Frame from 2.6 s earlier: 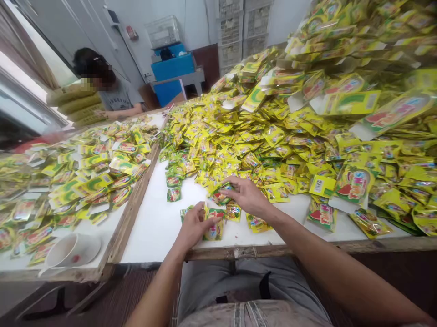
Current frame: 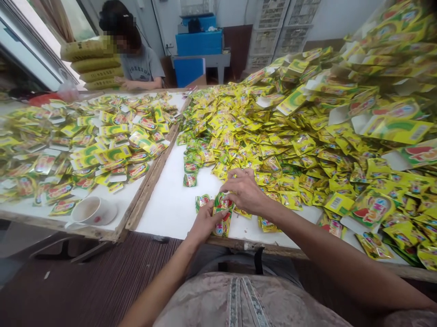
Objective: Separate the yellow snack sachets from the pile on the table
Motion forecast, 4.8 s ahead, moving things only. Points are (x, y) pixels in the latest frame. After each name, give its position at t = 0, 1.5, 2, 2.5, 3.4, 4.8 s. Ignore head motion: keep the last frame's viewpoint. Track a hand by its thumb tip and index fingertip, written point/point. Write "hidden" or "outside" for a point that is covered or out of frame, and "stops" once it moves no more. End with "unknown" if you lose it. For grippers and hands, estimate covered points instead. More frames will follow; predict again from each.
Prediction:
green snack sachet: (202, 203) (202, 203) (204, 200) (198, 186) (213, 202) (231, 200)
yellow-green watermelon carton: (369, 210) (369, 210) (369, 210) (369, 210) (369, 210) (242, 202)
right hand: (224, 196)/(221, 197) (224, 183)/(221, 177) (220, 161)/(218, 160) (224, 172)/(218, 170) (215, 192)/(216, 192) (243, 206)/(242, 200)

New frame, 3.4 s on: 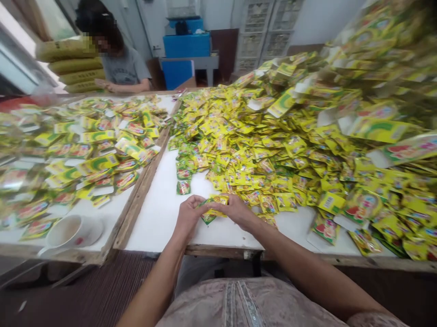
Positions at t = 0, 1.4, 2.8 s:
green snack sachet: (208, 213) (227, 211) (213, 205)
yellow-green watermelon carton: (361, 208) (240, 211) (199, 215)
left hand: (211, 205)/(203, 202) (219, 212)/(221, 203) (199, 208)/(197, 204)
right hand: (209, 202)/(211, 200) (240, 215)/(238, 208) (217, 200)/(216, 195)

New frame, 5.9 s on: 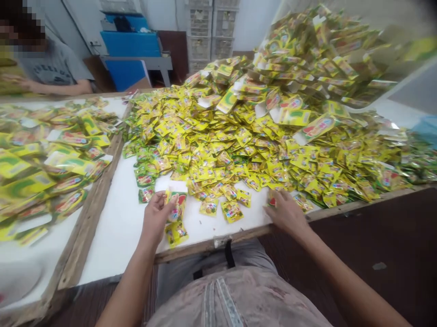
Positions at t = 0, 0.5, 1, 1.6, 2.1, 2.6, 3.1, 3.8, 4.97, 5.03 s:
yellow-green watermelon carton: (176, 203) (142, 224) (125, 235) (131, 231) (137, 234) (127, 234) (137, 237) (140, 236) stops
yellow-green watermelon carton: (274, 199) (225, 185) (199, 186) stops
green snack sachet: (145, 194) (145, 194) (143, 197) (146, 200) (151, 205) (142, 208) hidden hidden hidden hidden
yellow snack sachet: (176, 233) (176, 233) (176, 233) (176, 233) (176, 233) (174, 233) (158, 207) (153, 209) stops
left hand: (178, 199)/(170, 195) (143, 212)/(141, 210) (127, 221)/(126, 220) (136, 217)/(141, 212) (140, 220)/(144, 213) (135, 216)/(134, 214) (144, 217)/(147, 213) (151, 218)/(151, 207) (158, 223)/(157, 213) (158, 223)/(157, 213)
right hand: (264, 205)/(266, 193) (240, 193)/(233, 188) (150, 202)/(140, 203) (141, 204)/(149, 202) (150, 210)/(159, 206) (179, 232)/(178, 226) (160, 201)/(159, 202) (158, 208)/(159, 203) (162, 211)/(150, 200) (160, 211)/(148, 200)

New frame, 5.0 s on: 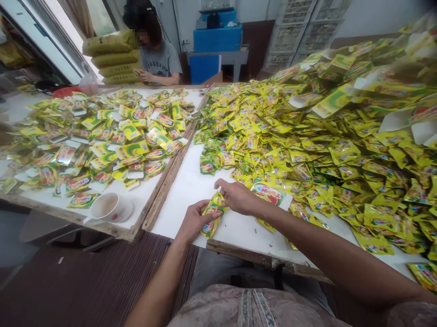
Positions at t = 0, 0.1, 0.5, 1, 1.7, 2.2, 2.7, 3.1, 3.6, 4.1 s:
yellow-green watermelon carton: (270, 193) (270, 193) (270, 193) (262, 196) (235, 211) (225, 205) (219, 216) (219, 217) (219, 218) (212, 211)
yellow snack sachet: hidden hidden hidden hidden (244, 182) (255, 183) (234, 197) (234, 203) (228, 201) (220, 193)
left hand: (221, 214)/(219, 203) (221, 214)/(218, 203) (223, 219)/(221, 210) (159, 124)/(126, 110) (214, 202)/(210, 191) (234, 215)/(225, 198) (224, 207)/(217, 201) (224, 208)/(220, 200) (224, 207)/(221, 200) (216, 199)/(213, 195)
right hand: (224, 203)/(215, 188) (223, 203)/(214, 188) (215, 212)/(204, 196) (254, 203)/(256, 186) (249, 189)/(240, 182) (255, 180)/(251, 174) (232, 195)/(233, 193) (230, 197)/(229, 196) (225, 197)/(227, 201) (241, 173)/(240, 172)

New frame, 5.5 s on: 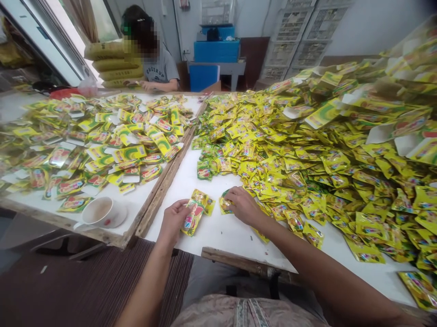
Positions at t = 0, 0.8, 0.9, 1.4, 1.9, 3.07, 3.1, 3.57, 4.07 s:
yellow-green watermelon carton: (193, 219) (197, 222) (198, 222) (203, 224) (203, 223) (109, 155) stops
yellow snack sachet: (226, 205) (227, 216) (227, 216) (227, 216) (227, 216) (228, 214) (228, 213) (234, 207) (246, 193)
green snack sachet: hidden (232, 187) (228, 192) (216, 198) (210, 205) hidden hidden hidden hidden
left hand: (196, 205)/(192, 202) (200, 210)/(196, 206) (200, 210)/(196, 205) (206, 211)/(205, 204) (207, 213)/(205, 201) (196, 189)/(187, 187) (201, 196)/(192, 194) (215, 187)/(210, 185) unknown
right hand: (225, 206)/(224, 203) (232, 191)/(230, 192) (233, 194)/(228, 197) (208, 198)/(212, 197) (211, 204)/(211, 203) (232, 217)/(227, 203) (231, 216)/(227, 205) (230, 214)/(232, 206) (239, 191)/(242, 193)

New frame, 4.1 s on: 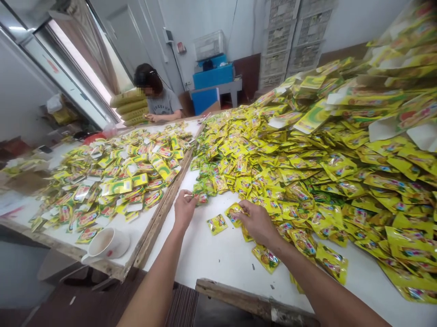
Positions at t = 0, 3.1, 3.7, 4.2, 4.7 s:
yellow-green watermelon carton: hidden (334, 78) (216, 223) (230, 249) (216, 235)
yellow-green watermelon carton: hidden hidden (215, 193) (210, 214) (210, 214)

